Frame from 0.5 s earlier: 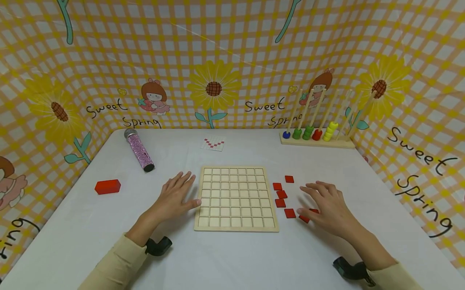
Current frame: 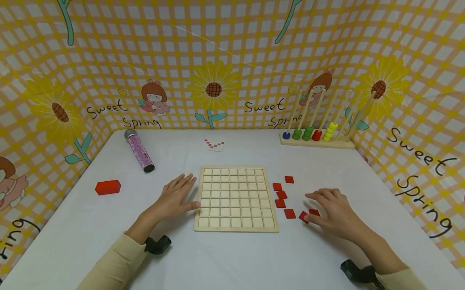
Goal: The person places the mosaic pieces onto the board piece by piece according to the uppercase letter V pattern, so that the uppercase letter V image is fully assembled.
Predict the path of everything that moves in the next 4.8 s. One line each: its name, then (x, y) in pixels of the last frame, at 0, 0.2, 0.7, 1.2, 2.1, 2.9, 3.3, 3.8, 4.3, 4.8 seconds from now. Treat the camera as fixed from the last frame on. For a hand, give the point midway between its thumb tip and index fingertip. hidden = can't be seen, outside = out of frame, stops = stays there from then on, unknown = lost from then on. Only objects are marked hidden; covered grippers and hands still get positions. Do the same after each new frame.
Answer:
red square mosaic tile: (314, 213) (314, 213) (314, 213) (314, 213) (314, 213) (314, 212) (306, 210) (283, 207) (267, 207) (258, 207)
right hand: (316, 206) (318, 209) (324, 213) (326, 214) (327, 214) (328, 213) (320, 210) (297, 207) (281, 207) (273, 208)

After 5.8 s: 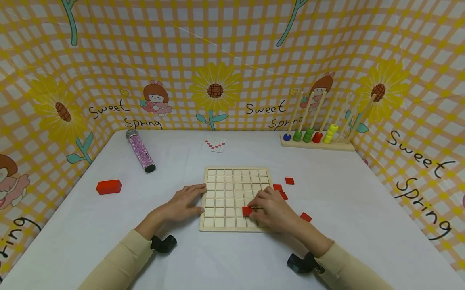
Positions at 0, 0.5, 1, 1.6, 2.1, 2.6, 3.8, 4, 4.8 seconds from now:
right hand: (262, 210) (259, 210) (258, 210) (255, 211) (254, 211) (254, 212) (290, 210) (297, 213) (313, 216)

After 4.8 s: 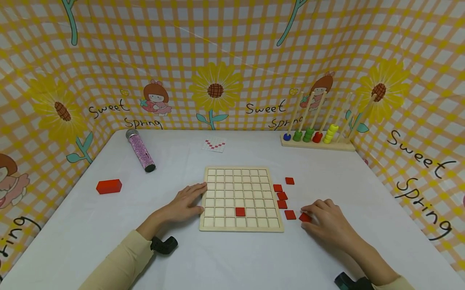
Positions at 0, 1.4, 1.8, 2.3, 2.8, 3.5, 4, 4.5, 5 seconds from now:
red square mosaic tile: (304, 217) (306, 217) (303, 214) (292, 210) (279, 207) (264, 208) (254, 208) (246, 208) (239, 206)
right hand: (313, 216) (320, 217) (318, 215) (307, 212) (294, 208) (280, 207) (270, 208) (261, 209) (255, 205)

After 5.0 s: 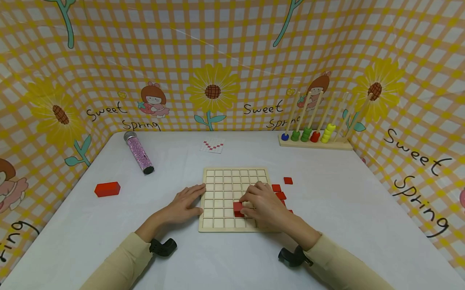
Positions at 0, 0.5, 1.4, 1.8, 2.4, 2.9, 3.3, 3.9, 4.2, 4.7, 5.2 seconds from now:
red square mosaic tile: (238, 206) (232, 205) (228, 202) stops
right hand: (253, 205) (246, 204) (243, 202) (243, 201) (243, 202) (243, 202) (252, 201) (272, 204) (281, 206) (296, 210) (301, 214)

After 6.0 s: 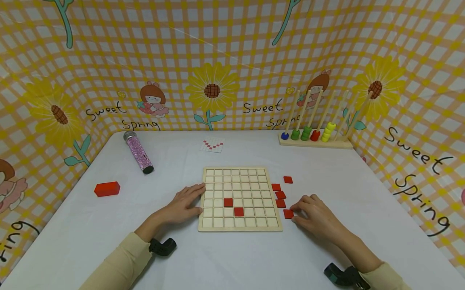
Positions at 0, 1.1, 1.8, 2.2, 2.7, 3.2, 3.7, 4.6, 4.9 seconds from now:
red square mosaic tile: (288, 214) (278, 208) (258, 205) (249, 202) (240, 198) (231, 195) (223, 193) (219, 194) (218, 194)
right hand: (304, 213) (294, 209) (273, 204) (265, 202) (255, 198) (247, 195) (239, 193) (234, 192) (234, 193)

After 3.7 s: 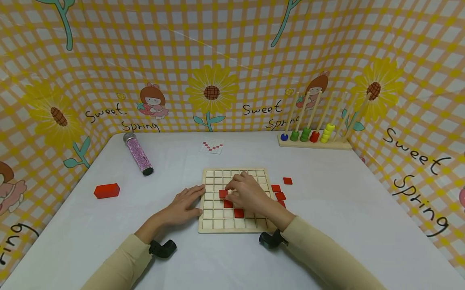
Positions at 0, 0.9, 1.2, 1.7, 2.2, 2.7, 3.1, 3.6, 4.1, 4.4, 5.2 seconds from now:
right hand: (238, 194) (233, 193) (233, 194) (233, 194) (234, 194) (245, 192) (259, 195) (278, 200) (292, 204) (296, 205) (295, 204)

